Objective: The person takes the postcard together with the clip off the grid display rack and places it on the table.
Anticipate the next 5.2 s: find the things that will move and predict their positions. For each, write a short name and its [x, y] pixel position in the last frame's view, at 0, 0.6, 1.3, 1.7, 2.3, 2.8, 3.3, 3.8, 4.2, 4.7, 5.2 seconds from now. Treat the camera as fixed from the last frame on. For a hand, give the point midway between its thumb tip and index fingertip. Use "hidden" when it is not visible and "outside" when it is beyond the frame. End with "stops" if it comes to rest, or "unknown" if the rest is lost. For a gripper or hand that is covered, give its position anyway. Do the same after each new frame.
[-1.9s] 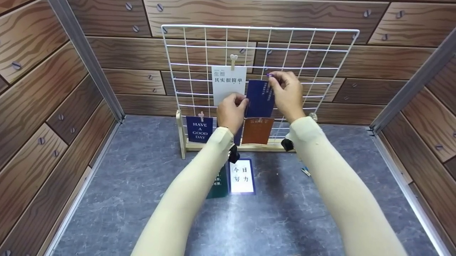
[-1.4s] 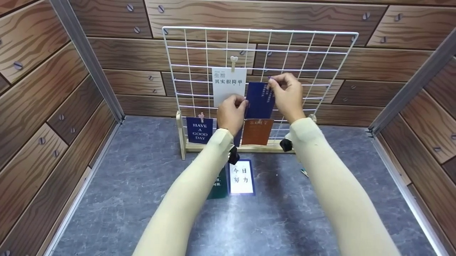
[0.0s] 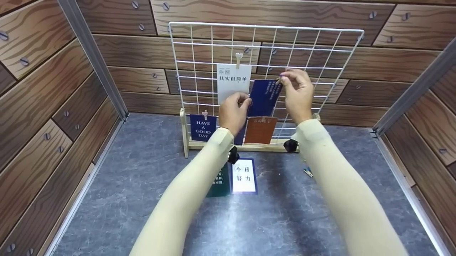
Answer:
blue postcard with vertical white text: [264, 98] [264, 104] [252, 128] [233, 144] [212, 157] [197, 168] [187, 179] [187, 180] [191, 180] stops
wooden clip with purple decoration: [279, 80] [284, 84] [294, 126] [301, 142] [300, 166] [300, 173] [301, 171] hidden hidden hidden hidden
left hand: [257, 103] [255, 110] [244, 135] [227, 149] [208, 157] [191, 160] [184, 168] [187, 173] [190, 174] stops
right hand: [286, 81] [292, 87] [301, 129] [307, 146] [303, 168] [304, 176] stops

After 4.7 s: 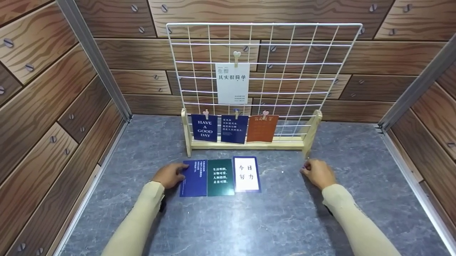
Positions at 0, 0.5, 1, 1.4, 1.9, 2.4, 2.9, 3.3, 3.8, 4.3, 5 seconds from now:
left hand: [194, 174] [194, 173] [191, 172] [191, 164] [198, 150] [205, 146] [209, 145] [211, 142] [212, 136] [216, 121] [220, 93]
right hand: [308, 172] [309, 172] [308, 173] [309, 164] [313, 151] [310, 150] [306, 149] [304, 146] [297, 137] [285, 120] [258, 85]

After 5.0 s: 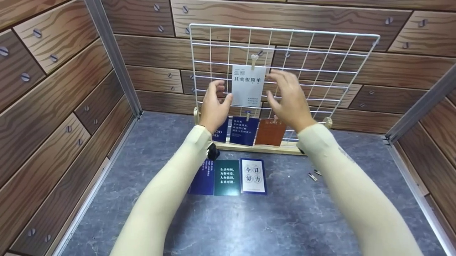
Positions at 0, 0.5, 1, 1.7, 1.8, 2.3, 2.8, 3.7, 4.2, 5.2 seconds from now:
white postcard with black Chinese text: [248, 86] [248, 86] [248, 89] [251, 91] [251, 92] [250, 95] [250, 96] [243, 110] [238, 120] [238, 136]
wooden clip with white heart: [254, 61] [254, 61] [253, 64] [253, 67] [253, 67] [253, 67] [254, 62] [277, 97] [295, 117] [317, 138]
left hand: [235, 94] [237, 87] [240, 87] [245, 86] [245, 86] [245, 87] [244, 88] [237, 108] [232, 121] [228, 133]
right hand: [273, 89] [263, 68] [258, 68] [260, 70] [260, 70] [260, 69] [262, 65] [283, 101] [300, 120] [322, 141]

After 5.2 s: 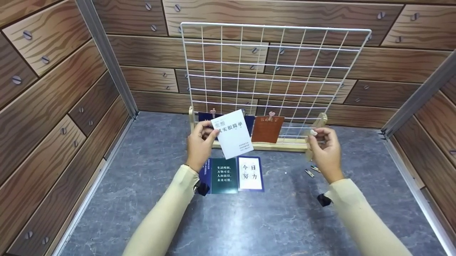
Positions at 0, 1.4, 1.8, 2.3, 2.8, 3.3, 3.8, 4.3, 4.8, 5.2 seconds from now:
white postcard with black Chinese text: [233, 134] [271, 169] [277, 171] [277, 175] stops
wooden clip with white heart: [312, 134] [316, 155] [313, 162] [313, 163] [314, 167] stops
left hand: [224, 131] [264, 162] [268, 162] [274, 172] [278, 185] [263, 157] [220, 144] [208, 146] stops
right hand: [317, 137] [320, 157] [319, 164] [319, 167] [320, 171] [326, 161] [323, 153] [320, 151] stops

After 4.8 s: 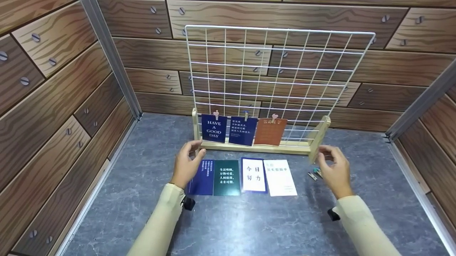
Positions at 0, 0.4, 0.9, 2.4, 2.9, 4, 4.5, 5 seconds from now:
left hand: [211, 149] [212, 149] [214, 150] [268, 128] [266, 123] stops
right hand: [323, 153] [322, 153] [320, 153] [284, 122] [278, 118] stops

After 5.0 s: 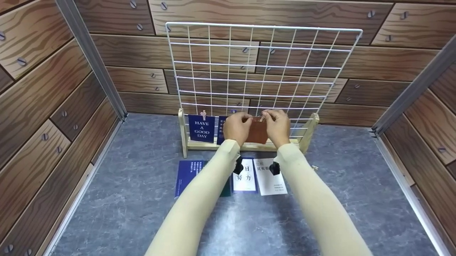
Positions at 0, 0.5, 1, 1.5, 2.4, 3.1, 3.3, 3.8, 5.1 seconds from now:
orange postcard: [257, 131] [258, 130] [261, 132] [259, 143] [233, 167] [211, 209] [207, 215] [197, 223] [193, 221]
wooden clip with pink heart: [262, 117] [266, 116] [279, 113] [280, 128] [305, 139] [313, 154] [315, 157] [316, 164] [310, 167]
left hand: [258, 121] [258, 121] [258, 124] [252, 134] [226, 152] [208, 187] [201, 193] [192, 201] [190, 196]
right hand: [269, 117] [274, 115] [287, 113] [288, 128] [310, 140] [318, 155] [320, 157] [319, 164] [315, 169]

